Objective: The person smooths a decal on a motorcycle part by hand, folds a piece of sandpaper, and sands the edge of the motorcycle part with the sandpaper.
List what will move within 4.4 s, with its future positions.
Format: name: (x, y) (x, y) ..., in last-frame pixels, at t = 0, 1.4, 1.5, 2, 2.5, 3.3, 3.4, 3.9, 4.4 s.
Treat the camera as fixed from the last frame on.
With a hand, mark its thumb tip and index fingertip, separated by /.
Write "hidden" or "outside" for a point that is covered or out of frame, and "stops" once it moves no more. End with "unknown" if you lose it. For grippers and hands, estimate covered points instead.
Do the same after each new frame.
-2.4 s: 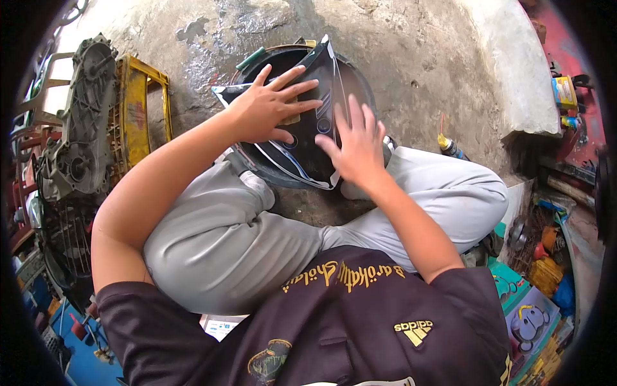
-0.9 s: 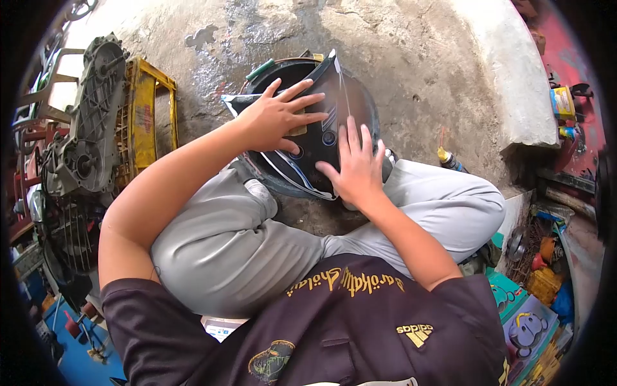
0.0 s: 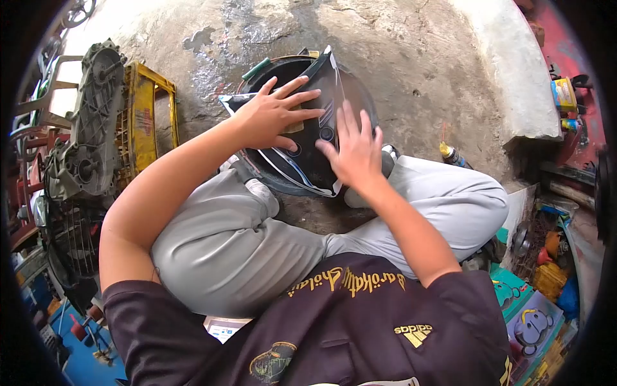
right hand: (318, 147)/(341, 112) (327, 97)/(341, 75) (328, 124)/(341, 98) (322, 90)/(340, 66) (331, 87)/(340, 64) (332, 127)/(340, 101) (328, 113)/(341, 89) (322, 110)/(339, 84) (312, 94)/(342, 73)

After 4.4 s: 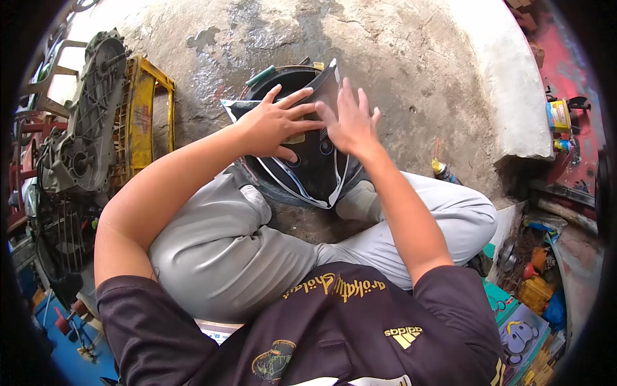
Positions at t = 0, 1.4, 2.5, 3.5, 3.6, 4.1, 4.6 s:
small piece of sandpaper: hidden hidden hidden (390, 37) (416, 26) (489, 8) (455, 5)
left hand: (290, 158)/(323, 125) (289, 163)/(324, 128) (290, 163)/(326, 127) (322, 137)/(352, 97) (340, 96)/(361, 51) (480, 2)/outside outside/(427, 23)
right hand: (316, 107)/(345, 88) (320, 129)/(342, 99) (320, 90)/(344, 69) (393, 40)/(392, 36) (418, 32)/(417, 28) (504, 15)/outside (482, 15)/outside

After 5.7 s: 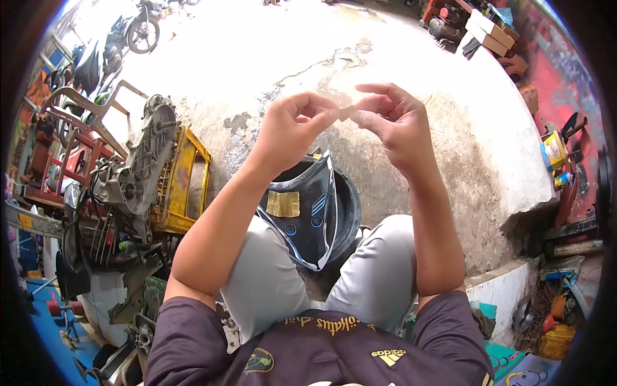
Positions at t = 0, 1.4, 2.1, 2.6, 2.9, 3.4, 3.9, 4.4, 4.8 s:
small piece of sandpaper: (346, 113) (334, 131) (334, 131) (333, 134) (334, 130) (336, 128) (336, 128) (333, 117) (332, 122)
left hand: (332, 114)/(332, 111) (326, 141)/(326, 135) (327, 143)/(323, 138) (327, 144)/(323, 140) (327, 141)/(324, 138) (326, 137)/(324, 134) (326, 133)/(323, 133) (326, 123)/(325, 129) (325, 125)/(325, 129)
right hand: (354, 115)/(353, 90) (342, 133)/(337, 104) (344, 131)/(337, 101) (338, 135)/(333, 105) (341, 131)/(337, 103) (344, 129)/(338, 99) (344, 132)/(338, 95) (349, 120)/(341, 97) (340, 129)/(337, 116)

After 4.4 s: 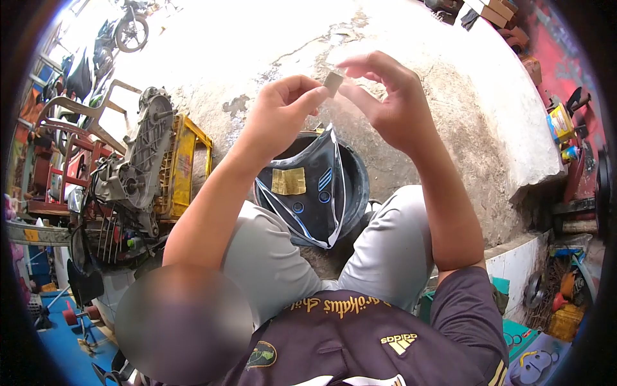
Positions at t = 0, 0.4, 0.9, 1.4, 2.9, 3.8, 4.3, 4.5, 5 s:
small piece of sandpaper: (333, 83) (331, 87) (336, 89) (332, 83) (334, 97) stops
left hand: (325, 89)/(325, 97) (324, 91)/(325, 96) (324, 93)/(323, 87) (324, 92)/(321, 89) (323, 93)/(328, 90) (324, 97)/(312, 73) (325, 98)/(313, 73) (326, 99)/(311, 71) (325, 98)/(312, 67)
right hand: (349, 84)/(339, 60) (341, 93)/(336, 80) (344, 90)/(335, 85) (342, 86)/(335, 81) (346, 95)/(337, 89) (341, 96)/(333, 91) (340, 95)/(336, 74) (340, 95)/(336, 74) (342, 93)/(334, 79)

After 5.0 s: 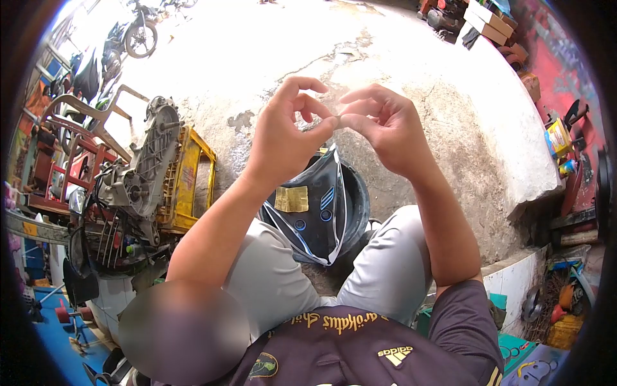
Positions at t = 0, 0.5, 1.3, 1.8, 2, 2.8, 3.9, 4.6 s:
left hand: (333, 122)/(322, 91) (334, 121)/(332, 118) (334, 123)/(335, 117) (337, 121)/(331, 124) (337, 123)/(334, 129) (334, 124)/(331, 126) (338, 124)/(333, 128) (333, 122)/(331, 119)

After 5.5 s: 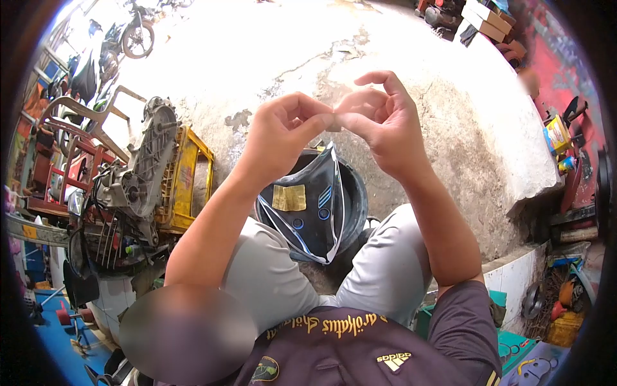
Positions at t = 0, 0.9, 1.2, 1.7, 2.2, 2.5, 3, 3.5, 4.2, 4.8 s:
left hand: (326, 119)/(327, 116) (322, 118)/(324, 112) (321, 117)/(323, 115) (323, 119)/(327, 115) (323, 115)/(323, 115) (322, 114)/(324, 113) (324, 114)/(328, 113) (324, 119)/(328, 117) (326, 120)/(319, 101) (327, 125)/(319, 101)
right hand: (346, 118)/(352, 86) (347, 122)/(347, 95) (341, 114)/(344, 93) (343, 121)/(339, 98) (340, 120)/(332, 114) (341, 118)/(333, 110) (343, 120)/(335, 116) stops

